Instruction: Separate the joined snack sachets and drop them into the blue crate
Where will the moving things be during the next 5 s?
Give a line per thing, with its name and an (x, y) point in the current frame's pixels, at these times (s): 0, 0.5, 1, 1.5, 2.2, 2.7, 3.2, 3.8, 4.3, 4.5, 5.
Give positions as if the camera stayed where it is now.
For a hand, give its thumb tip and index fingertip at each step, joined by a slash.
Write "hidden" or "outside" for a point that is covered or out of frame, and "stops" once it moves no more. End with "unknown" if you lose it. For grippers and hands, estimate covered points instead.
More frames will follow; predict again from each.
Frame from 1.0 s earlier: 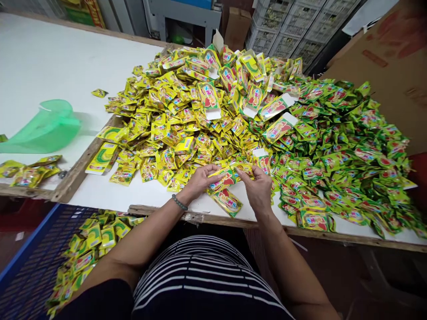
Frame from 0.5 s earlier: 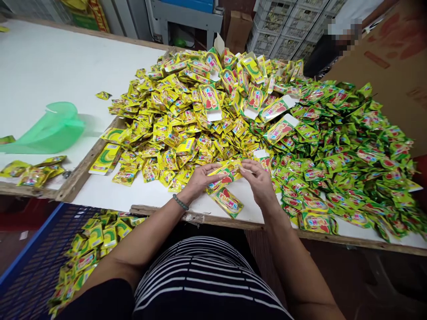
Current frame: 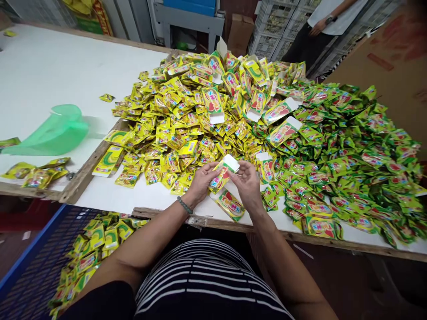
small yellow-green snack box: (223, 174) (226, 179) (220, 187) (223, 187) (224, 190) (225, 193) (223, 195) (224, 190) hidden hidden hidden
small yellow-green snack box: (266, 168) (266, 168) (266, 168) (266, 168) (266, 168) (266, 168) (266, 168) (266, 168) (268, 162) (260, 169) (232, 180)
left hand: (225, 170)/(223, 165) (231, 178)/(227, 166) (228, 176)/(222, 169) (228, 176)/(226, 171) (231, 180)/(229, 175) (233, 183)/(232, 180) (230, 183)/(227, 174) (228, 178)/(224, 170) unknown

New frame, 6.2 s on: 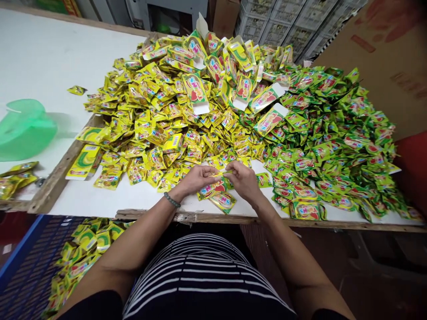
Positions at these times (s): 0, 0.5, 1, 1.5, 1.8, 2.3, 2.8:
small yellow-green snack box: (213, 188) (212, 179) (209, 185) (211, 179) (213, 176) (214, 175) (213, 181)
yellow snack sachet: (244, 164) (244, 164) (225, 171) hidden hidden hidden hidden
left hand: (223, 181)/(221, 178) (218, 171)/(213, 169) (220, 176)/(215, 172) (220, 177)/(218, 166) (221, 173)/(216, 162) (219, 172)/(215, 163) (220, 172)/(212, 163)
right hand: (225, 173)/(224, 173) (241, 164)/(250, 168) (224, 178)/(234, 176) (224, 169)/(221, 172) (219, 171)/(216, 173) (222, 171)/(220, 165) (222, 170)/(222, 169)

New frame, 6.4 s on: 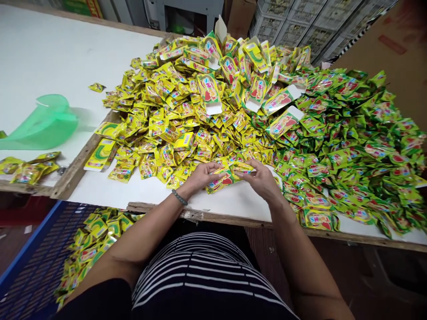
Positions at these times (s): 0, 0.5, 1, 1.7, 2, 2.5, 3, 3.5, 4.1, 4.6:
yellow snack sachet: (242, 166) (229, 165) hidden hidden hidden hidden hidden hidden hidden hidden
yellow snack sachet: hidden hidden hidden hidden hidden hidden hidden hidden (240, 170) (249, 170)
left hand: (228, 176)/(225, 171) (229, 177)/(227, 168) (227, 173)/(224, 167) (227, 171)/(223, 160) (223, 166)/(215, 159) (226, 172)/(222, 164) (226, 170)/(222, 163) (134, 210)/(140, 201) (229, 166)/(226, 163) (229, 163)/(229, 161)
right hand: (237, 171)/(240, 168) (231, 173)/(234, 164) (225, 166)/(225, 159) (227, 169)/(225, 172) (226, 168)/(223, 165) (228, 172)/(228, 170) (227, 174)/(223, 172) (244, 157)/(240, 152) (236, 169)/(239, 164) (247, 166)/(248, 164)

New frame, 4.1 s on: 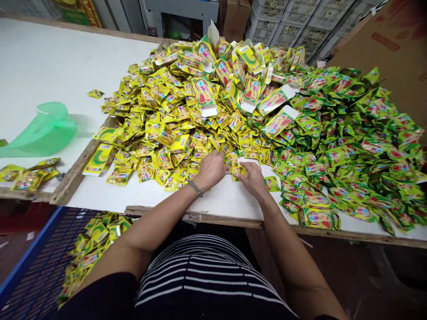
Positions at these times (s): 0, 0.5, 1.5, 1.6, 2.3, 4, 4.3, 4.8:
small yellow-green snack box: (280, 122) (280, 122) (280, 122) (280, 122) (280, 122) (234, 168) (230, 173) (230, 174)
yellow snack sachet: (238, 171) (246, 170) (248, 167) (247, 166) (240, 162) hidden (246, 157) (246, 159)
left hand: (225, 168)/(223, 165) (226, 165)/(225, 162) (228, 174)/(224, 163) (230, 170)/(225, 159) (240, 164)/(231, 159) (241, 166)/(238, 166) stops
right hand: (233, 171)/(237, 165) (244, 167)/(245, 165) (246, 166)/(250, 170) (246, 166)/(249, 166) (239, 165)/(239, 161) unknown

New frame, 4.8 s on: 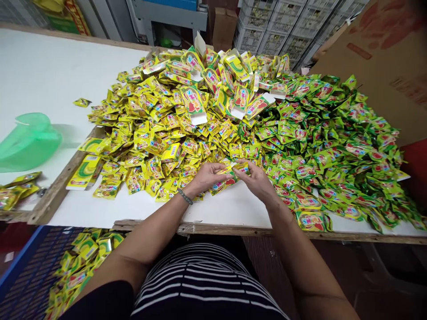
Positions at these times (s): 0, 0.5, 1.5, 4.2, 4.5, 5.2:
small yellow-green snack box: (194, 105) (194, 105) (194, 105) (194, 105) (194, 105) (203, 150)
left hand: (234, 177)/(232, 175) (233, 175)/(229, 171) (231, 169)/(225, 162) (210, 26)/(196, 32) unknown
right hand: (234, 168)/(235, 164) (233, 168)/(232, 170) (231, 168)/(232, 169) (242, 155)/(244, 151) (244, 152)/(248, 145) (233, 183)/(231, 181)

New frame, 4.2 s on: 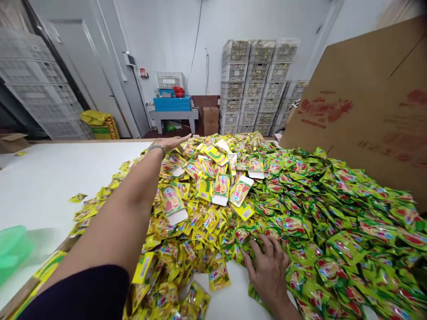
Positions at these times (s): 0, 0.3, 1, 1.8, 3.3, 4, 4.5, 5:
small yellow-green snack box: (173, 204) (173, 204) (182, 272) outside outside outside outside outside
yellow snack sachet: hidden hidden hidden hidden (214, 282) (188, 315) hidden hidden
right hand: (246, 250)/(248, 243) (248, 247)/(251, 235) (243, 310)/(240, 302) outside (204, 282)/(217, 269) outside/(191, 302) outside/(186, 296) (179, 318)/(185, 286)

